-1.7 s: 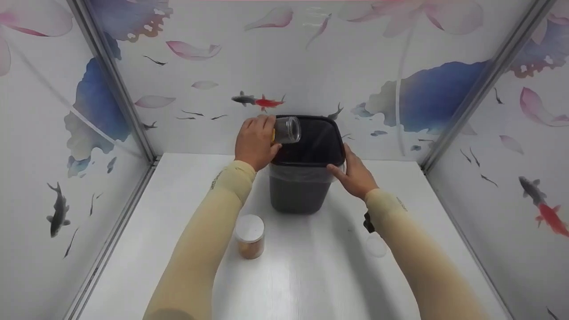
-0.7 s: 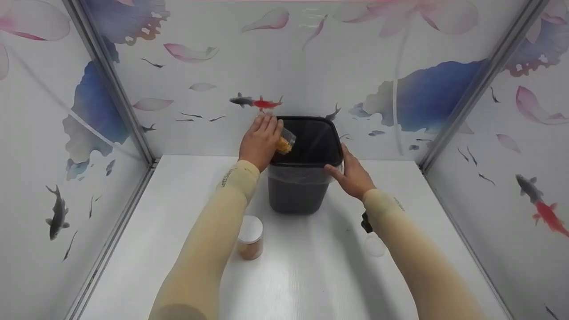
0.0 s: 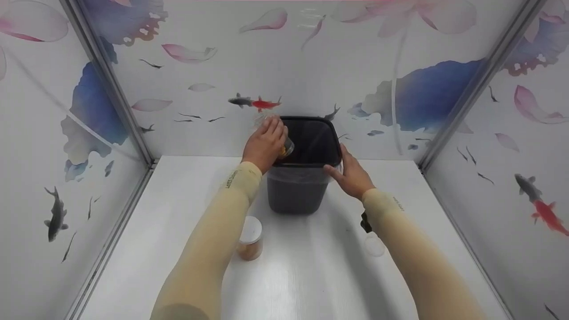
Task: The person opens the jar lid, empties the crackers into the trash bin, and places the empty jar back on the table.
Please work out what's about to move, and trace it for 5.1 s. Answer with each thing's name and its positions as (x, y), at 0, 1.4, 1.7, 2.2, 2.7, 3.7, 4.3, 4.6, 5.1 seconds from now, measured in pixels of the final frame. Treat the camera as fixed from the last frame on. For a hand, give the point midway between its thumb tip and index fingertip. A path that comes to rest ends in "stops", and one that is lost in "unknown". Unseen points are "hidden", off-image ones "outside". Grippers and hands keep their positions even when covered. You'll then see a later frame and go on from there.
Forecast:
clear plastic jar: (284, 147) (290, 144) (303, 180) (327, 230) (334, 245) stops
left hand: (285, 135) (294, 144) (310, 177) (332, 229) (339, 246) (330, 244) (287, 232) (232, 222) (237, 241)

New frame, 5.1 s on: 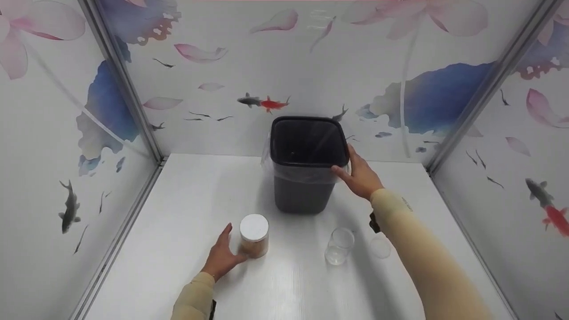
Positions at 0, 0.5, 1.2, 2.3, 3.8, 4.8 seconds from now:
left hand: (243, 239) (256, 239) (260, 238) stops

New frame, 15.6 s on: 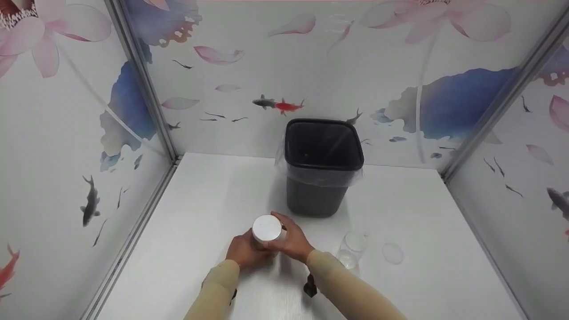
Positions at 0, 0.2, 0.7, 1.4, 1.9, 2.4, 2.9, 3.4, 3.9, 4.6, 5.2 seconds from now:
white round jar lid: (267, 228) (267, 228) (267, 223) (290, 217) (302, 228) (301, 239) stops
right hand: (272, 228) (271, 229) (269, 224) (292, 218) (304, 229) (306, 240) (306, 242) (307, 241) (303, 230) (363, 164) (356, 159)

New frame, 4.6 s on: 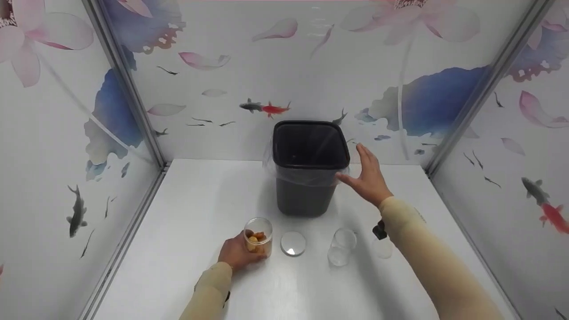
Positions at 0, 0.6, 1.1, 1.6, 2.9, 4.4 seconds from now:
clear plastic cracker jar: (258, 237) (258, 238) (251, 231) (235, 171) (285, 142) (252, 147)
left hand: (265, 245) (265, 245) (258, 236) (240, 177) (277, 135) (252, 149)

